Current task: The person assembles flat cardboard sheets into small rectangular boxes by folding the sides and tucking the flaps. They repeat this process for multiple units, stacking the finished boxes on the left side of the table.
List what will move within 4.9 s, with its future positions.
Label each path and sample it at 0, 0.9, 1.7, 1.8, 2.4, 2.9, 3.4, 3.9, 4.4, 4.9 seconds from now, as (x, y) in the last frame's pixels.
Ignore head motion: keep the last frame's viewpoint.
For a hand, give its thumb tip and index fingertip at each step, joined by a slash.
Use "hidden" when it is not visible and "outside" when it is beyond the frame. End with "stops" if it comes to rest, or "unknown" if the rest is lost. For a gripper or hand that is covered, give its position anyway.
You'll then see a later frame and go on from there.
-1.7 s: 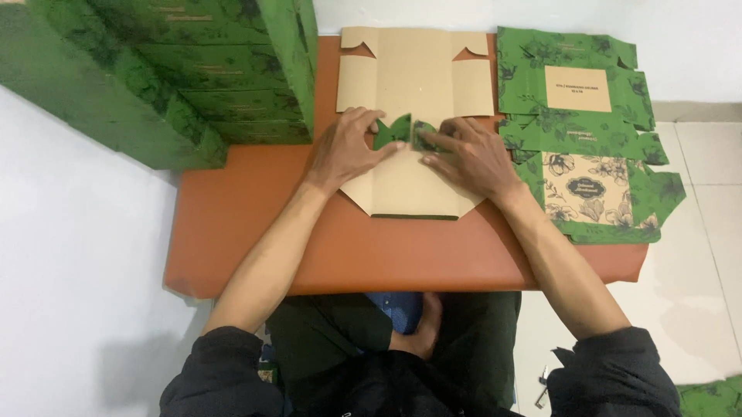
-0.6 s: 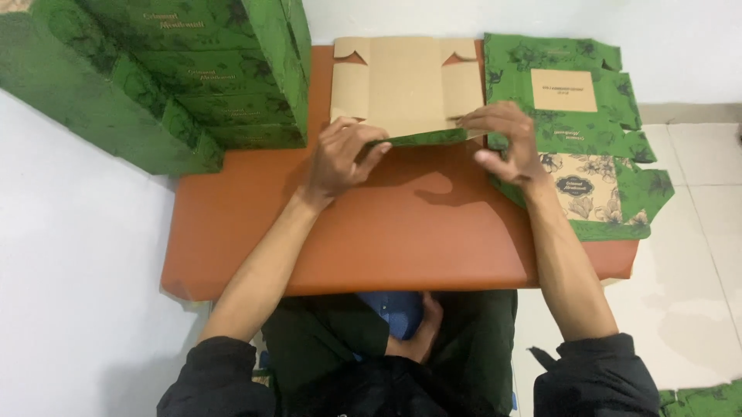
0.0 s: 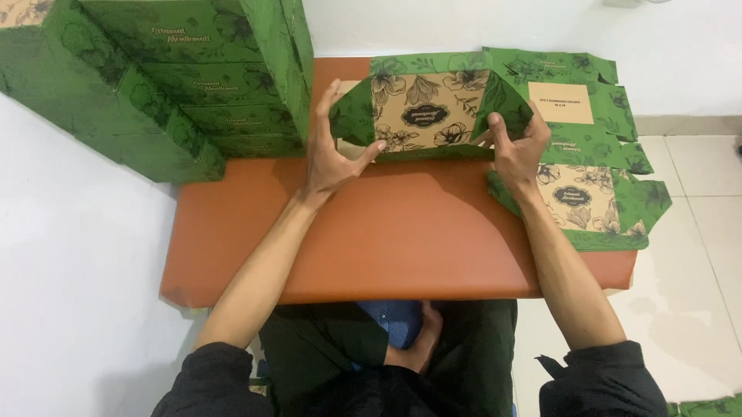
green and brown cardboard box blank: (427, 110) (411, 120) (409, 124) (409, 126) (410, 123) (410, 125) (410, 127) (409, 130) (409, 127) (412, 122)
left hand: (385, 142)/(336, 83) (374, 130)/(360, 111) (400, 169)/(398, 134) (399, 167)/(399, 135) (397, 161)/(399, 132) (375, 141)/(363, 108) (387, 150)/(356, 96) (373, 132)/(354, 99) (368, 152)/(383, 144) (361, 158)/(388, 149)
right hand: (490, 112)/(492, 113) (443, 123)/(445, 107) (410, 166)/(417, 127) (410, 166)/(417, 127) (406, 165)/(418, 126) (438, 137)/(438, 113) (443, 143)/(468, 89) (456, 131)/(471, 120) (435, 167)/(425, 144) (434, 173)/(423, 142)

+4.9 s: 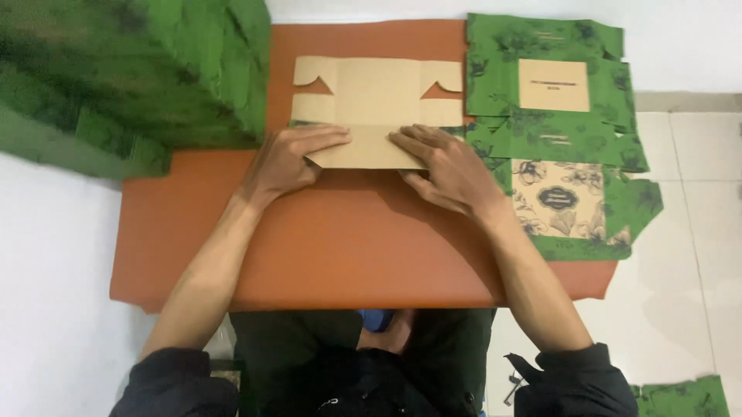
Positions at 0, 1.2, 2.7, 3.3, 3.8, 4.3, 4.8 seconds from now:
green and brown cardboard box blank: (378, 114) (376, 129) (352, 139) (360, 179) (373, 155) (378, 141) (370, 119)
left hand: (322, 153)/(350, 145) (361, 185)/(359, 142) (363, 167)/(345, 120) (333, 185)/(384, 162) (322, 111)/(335, 96) (373, 204)/(377, 149) (366, 175)/(363, 129)
right hand: (401, 175)/(391, 137) (393, 142)/(394, 136) (368, 171)/(377, 170) (381, 182)/(366, 141) (429, 104)/(433, 93) (435, 121)/(439, 118) (431, 129)/(447, 137)

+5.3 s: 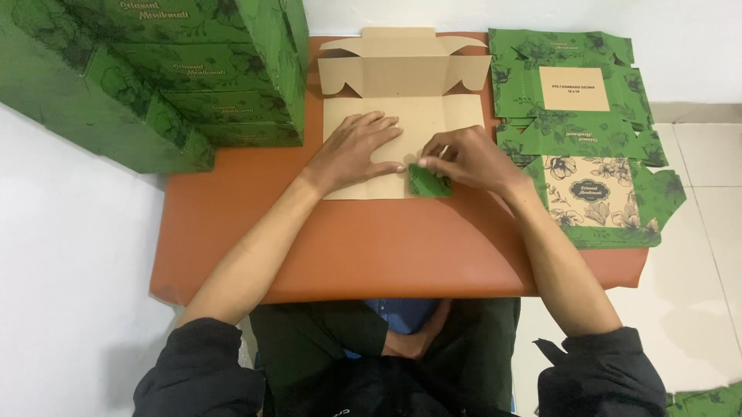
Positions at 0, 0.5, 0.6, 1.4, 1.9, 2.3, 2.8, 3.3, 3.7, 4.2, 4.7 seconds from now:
green and brown cardboard box blank: (402, 117) (404, 117) (403, 117) (403, 115) (403, 115) (403, 116) (403, 115) (403, 116) (405, 103) stops
left hand: (403, 170)/(401, 133) (387, 140)/(378, 136) (387, 136)/(371, 138) (389, 139)/(399, 140) (380, 195)/(372, 180) (378, 203)/(379, 169) (379, 171)/(358, 177) (388, 212)/(389, 162) (386, 156)/(387, 149) (381, 128)/(386, 119) (405, 157)/(403, 104)
right hand: (426, 164)/(426, 159) (413, 187)/(422, 178) (406, 186)/(424, 176) (402, 179)/(425, 175) (402, 183)/(429, 177) (403, 184)/(427, 176) (440, 150)/(460, 162) (418, 214)/(418, 156) (432, 159)/(445, 153) (436, 129)/(423, 108) (406, 146)/(407, 104)

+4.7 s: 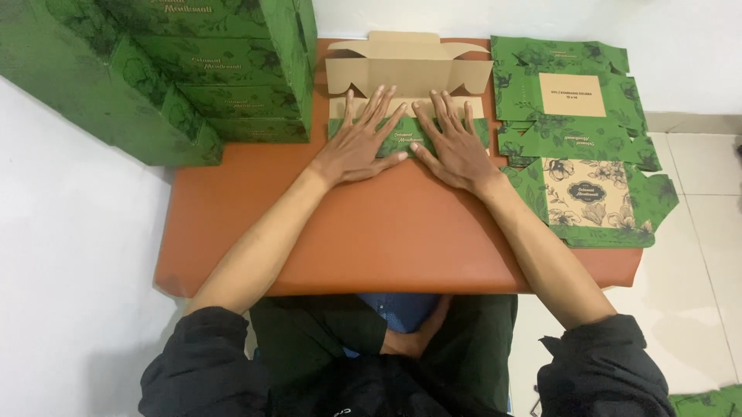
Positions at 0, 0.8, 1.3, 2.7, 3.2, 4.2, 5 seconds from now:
green and brown cardboard box blank: (407, 100) (410, 93) (410, 118) (411, 125) stops
left hand: (410, 154)/(407, 104) (409, 154)/(408, 115) (401, 185)/(399, 178) (403, 185)/(415, 159) (367, 123)/(371, 104) (388, 142)/(395, 109) (385, 142)/(383, 117)
right hand: (410, 145)/(412, 104) (407, 150)/(413, 113) (489, 91)/(484, 126) (425, 140)/(419, 116) (416, 149)/(416, 118) (416, 146)/(405, 118) (452, 128)/(459, 116)

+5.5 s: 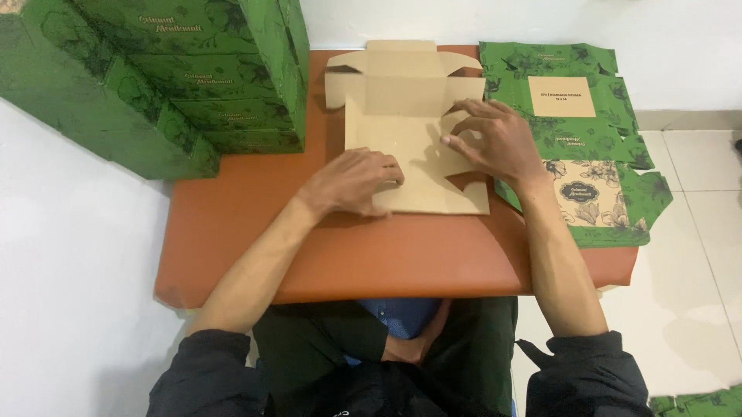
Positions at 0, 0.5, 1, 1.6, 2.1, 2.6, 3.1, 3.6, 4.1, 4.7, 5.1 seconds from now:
green and brown cardboard box blank: (406, 131) (403, 97) (403, 98) (401, 133) (399, 142) (396, 148) (393, 155) (391, 159) (456, 106) (441, 102) (448, 105)
left hand: (382, 216)/(392, 186) (378, 122)/(391, 114) (382, 114)/(368, 91) (379, 163)/(365, 161) (383, 177)/(377, 160) (380, 182)/(372, 139) (376, 192)/(379, 146) (375, 189)/(377, 140) (400, 225)/(424, 168) (357, 140)/(376, 136) (373, 151)/(375, 134)
right hand: (445, 137)/(455, 139) (494, 155)/(458, 128) (455, 136)/(461, 140) (463, 161)/(441, 146) (460, 120)/(462, 99) (462, 122)/(467, 74) (457, 105)/(460, 90) (456, 127)/(468, 78) (534, 82)/(542, 62) (437, 189)/(432, 144) (446, 133)/(444, 136)

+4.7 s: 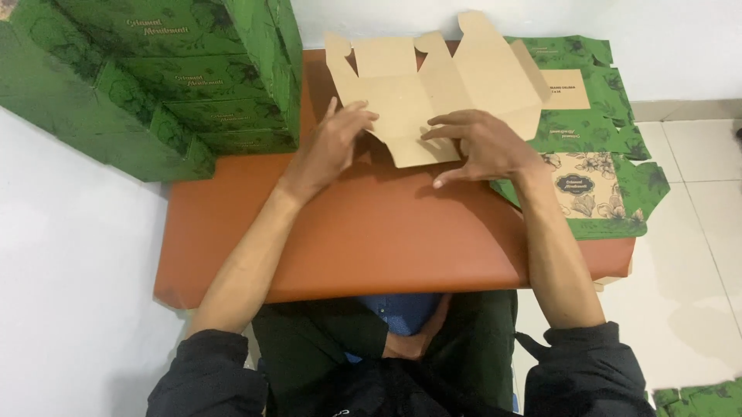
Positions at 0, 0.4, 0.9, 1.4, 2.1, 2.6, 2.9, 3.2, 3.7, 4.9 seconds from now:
green and brown cardboard box blank: (435, 96) (442, 99) (445, 108) (446, 110) (448, 110) (438, 101) (441, 101) (432, 101) (430, 99) (412, 123)
left hand: (353, 137)/(372, 133) (368, 147)/(370, 130) (378, 137)/(382, 128) (379, 133)/(383, 122) (396, 145)/(396, 128) (387, 137)/(382, 119) (390, 140)/(387, 122) (391, 142)/(388, 123) (393, 145)/(392, 125) (375, 141)/(386, 147)
right hand: (433, 183)/(427, 139) (442, 128)/(440, 130) (429, 128)/(426, 128) (427, 129)/(421, 131) (425, 137)/(418, 126) (478, 175)/(452, 135) (445, 131)/(441, 122) (423, 126)/(426, 118) (409, 136)/(413, 129) (477, 122)/(460, 115)

